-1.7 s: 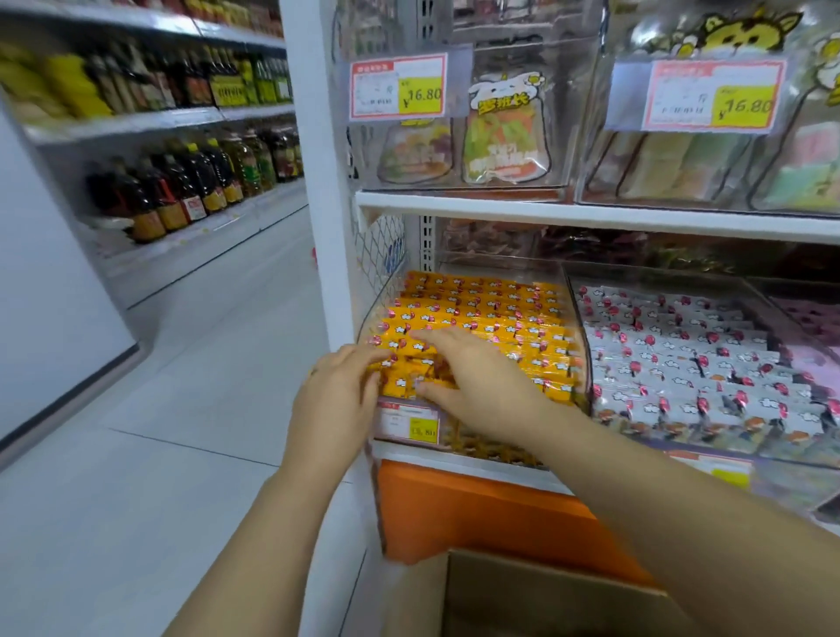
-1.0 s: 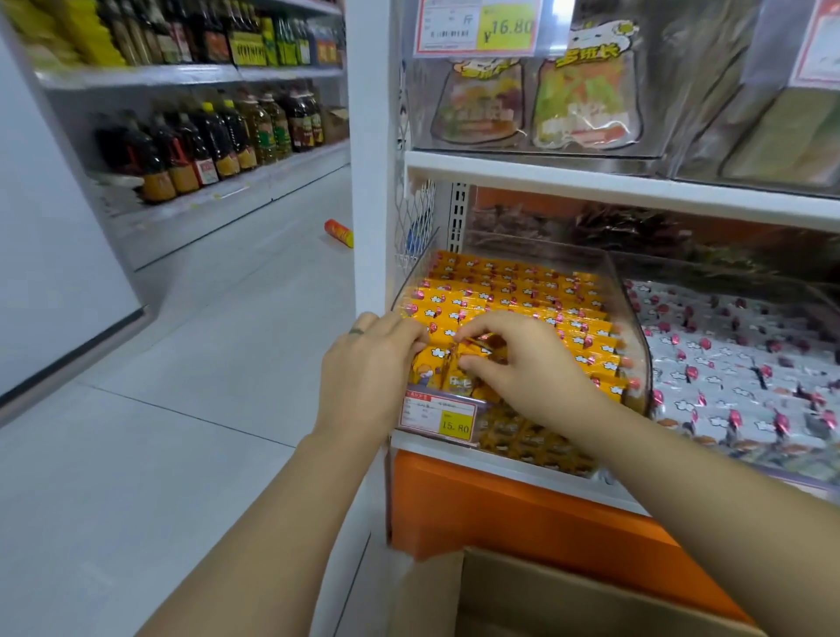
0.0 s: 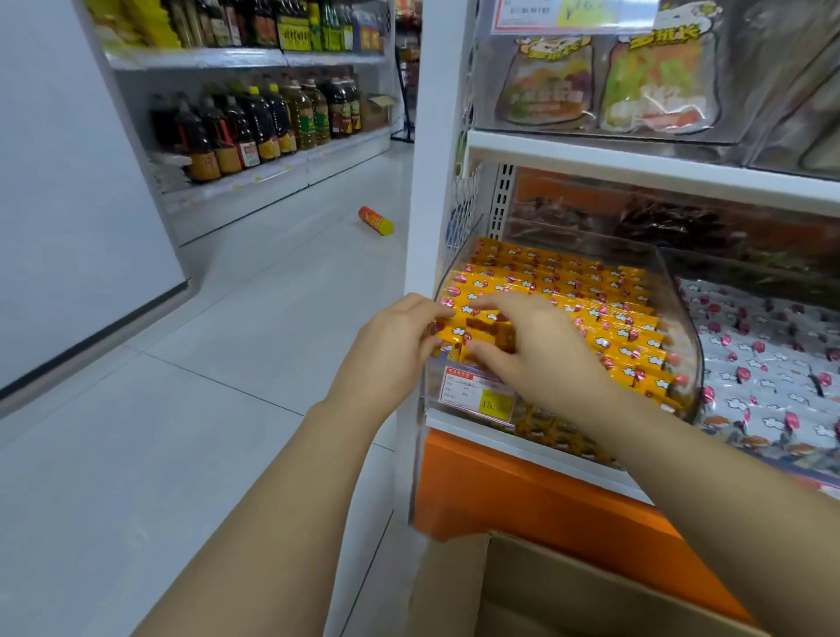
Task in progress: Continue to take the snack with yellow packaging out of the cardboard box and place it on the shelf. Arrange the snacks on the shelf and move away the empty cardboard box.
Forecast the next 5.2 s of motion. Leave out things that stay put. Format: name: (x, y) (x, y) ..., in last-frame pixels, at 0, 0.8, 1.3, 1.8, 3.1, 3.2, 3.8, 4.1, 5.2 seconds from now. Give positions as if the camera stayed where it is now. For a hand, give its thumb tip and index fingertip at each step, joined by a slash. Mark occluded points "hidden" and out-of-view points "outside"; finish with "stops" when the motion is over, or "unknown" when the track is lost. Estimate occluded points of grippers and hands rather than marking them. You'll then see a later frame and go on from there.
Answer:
left hand: (437, 332)/(451, 304) (432, 342)/(446, 335) (419, 347)/(449, 341) (529, 353)/(529, 316) (605, 365)/(608, 326) (612, 366)/(609, 328) (659, 361)/(649, 326) (652, 328)/(652, 319) outside/(838, 418)
right hand: (464, 334)/(464, 301) (436, 353)/(436, 325) (446, 368)/(424, 335) (551, 367)/(562, 325) (631, 371)/(609, 340) (640, 377)/(622, 334) (724, 393)/(699, 345) (717, 397)/(686, 358) outside/(832, 420)

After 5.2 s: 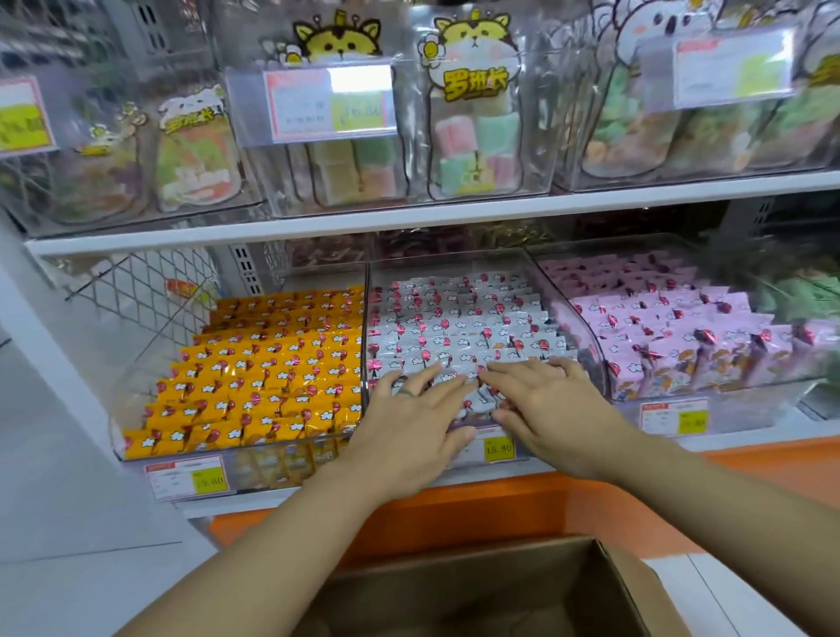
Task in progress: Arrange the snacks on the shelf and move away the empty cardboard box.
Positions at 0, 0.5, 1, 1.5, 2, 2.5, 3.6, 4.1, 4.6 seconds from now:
left hand: (477, 419)/(475, 368) (499, 341)/(505, 326) (540, 327)/(534, 321) (542, 324)/(533, 330) (571, 385)/(563, 363) (561, 397)/(553, 390) (493, 425)/(495, 373) (405, 394)/(412, 358) (403, 414)/(408, 383)
right hand: (498, 408)/(475, 370) (588, 343)/(569, 324) (576, 341)/(559, 319) (574, 343)/(553, 337) (574, 384)/(571, 373) (577, 375)/(581, 381) (523, 402)/(508, 400) (440, 399)/(419, 385) (411, 408)/(409, 412)

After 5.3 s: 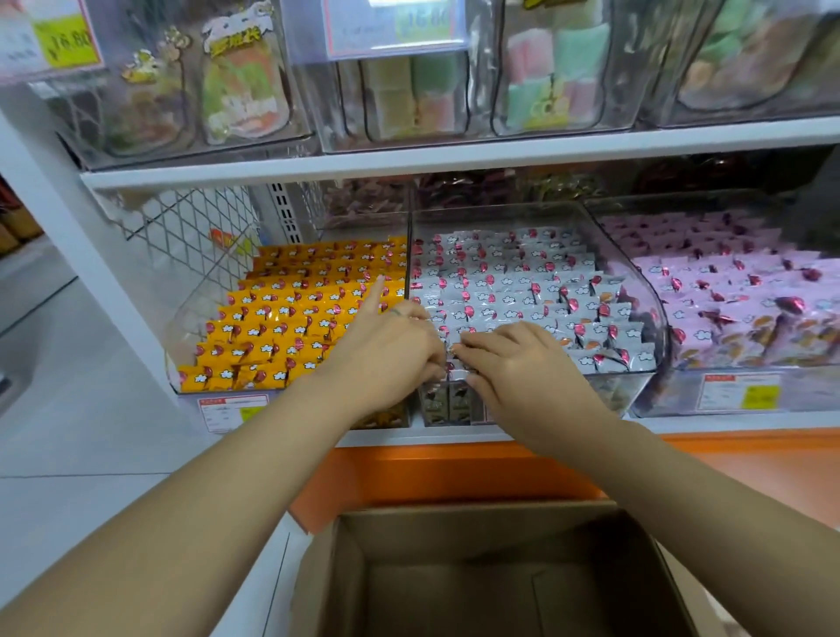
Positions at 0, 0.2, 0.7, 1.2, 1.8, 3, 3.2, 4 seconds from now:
left hand: (448, 361)/(445, 357) (448, 368)/(465, 339) (510, 380)/(515, 331) (523, 340)/(514, 328) (621, 322)/(609, 300) (713, 317)/(724, 275) (683, 312)/(703, 270) (802, 306)/(766, 277)
right hand: (469, 375)/(463, 362) (477, 414)/(460, 364) (531, 381)/(516, 336) (572, 336)/(557, 334) (661, 328)/(642, 276) (699, 342)/(679, 331) (744, 320)/(710, 273) outside/(825, 305)

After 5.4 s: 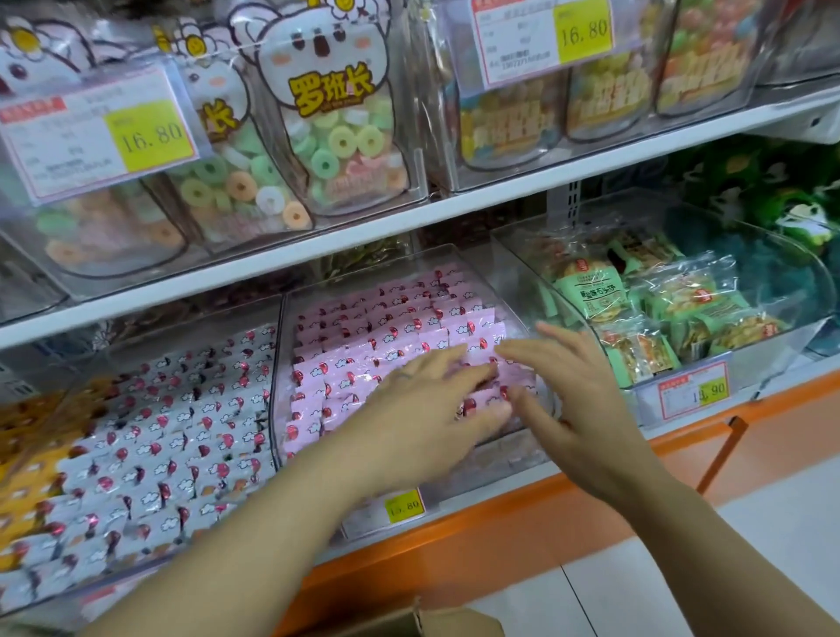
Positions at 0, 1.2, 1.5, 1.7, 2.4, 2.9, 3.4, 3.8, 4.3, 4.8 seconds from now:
left hand: (498, 397)/(497, 354) (505, 367)/(493, 319) (497, 392)/(515, 362) (499, 376)/(497, 334) (340, 463)/(330, 432) (345, 496)/(344, 444) (367, 455)/(363, 400) (354, 497)/(349, 433) (379, 526)/(357, 467) (440, 475)/(418, 392)
right hand: (509, 385)/(486, 353) (541, 380)/(522, 331) (537, 383)/(519, 331) (540, 381)/(523, 329) (375, 474)/(369, 423) (358, 465)/(363, 414) (373, 455)/(387, 424) (376, 505)/(375, 425) (396, 516)/(376, 449) (425, 467)/(430, 369)

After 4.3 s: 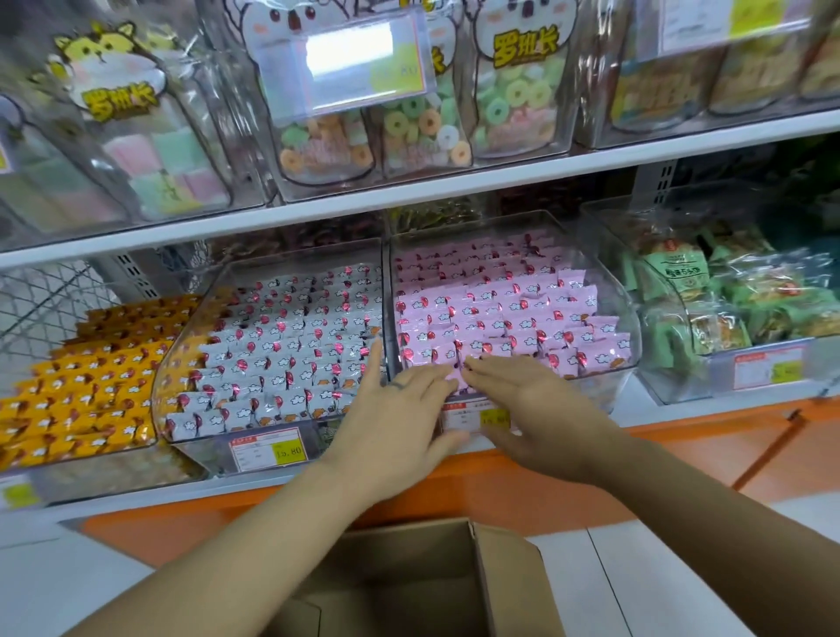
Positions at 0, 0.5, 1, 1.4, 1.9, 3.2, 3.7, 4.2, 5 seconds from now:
left hand: (471, 426)/(448, 384) (523, 399)/(509, 330) (564, 359)/(564, 309) (562, 340)/(571, 302) (575, 360)/(561, 307) (603, 329)/(594, 287) (615, 349)/(590, 320) (618, 345)/(598, 318) (548, 376)/(536, 322)
right hand: (481, 425)/(465, 373) (520, 384)/(521, 314) (580, 327)/(568, 291) (607, 354)/(589, 334) (582, 361)/(575, 326) (627, 348)/(630, 297) (625, 348)/(622, 302) (623, 346)/(621, 300) (543, 387)/(559, 349)

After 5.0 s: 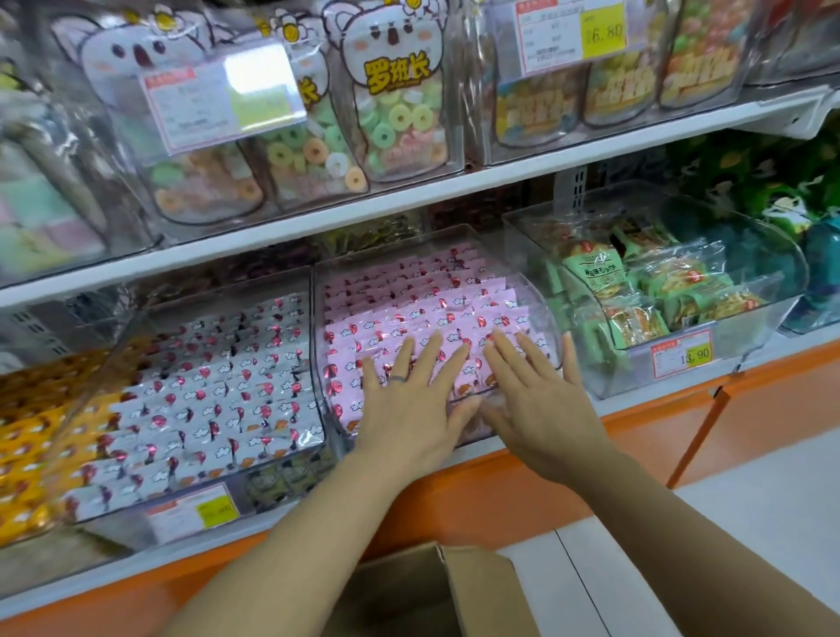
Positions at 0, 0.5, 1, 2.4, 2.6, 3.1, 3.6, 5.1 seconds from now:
open cardboard box: (427, 595) (427, 595) (427, 595) (427, 595) (427, 595) (427, 595) (427, 595) outside
left hand: (481, 390)/(466, 336) (404, 421)/(392, 357) (376, 375)/(369, 322) (388, 326)/(388, 290) (383, 322)/(370, 286) (363, 369)/(376, 342) (176, 601)/(212, 575) outside
right hand: (481, 400)/(494, 359) (430, 372)/(445, 317) (416, 355)/(436, 311) (390, 342)/(391, 299) (391, 340)/(397, 293) (384, 392)/(377, 343) (289, 583)/(286, 541) outside

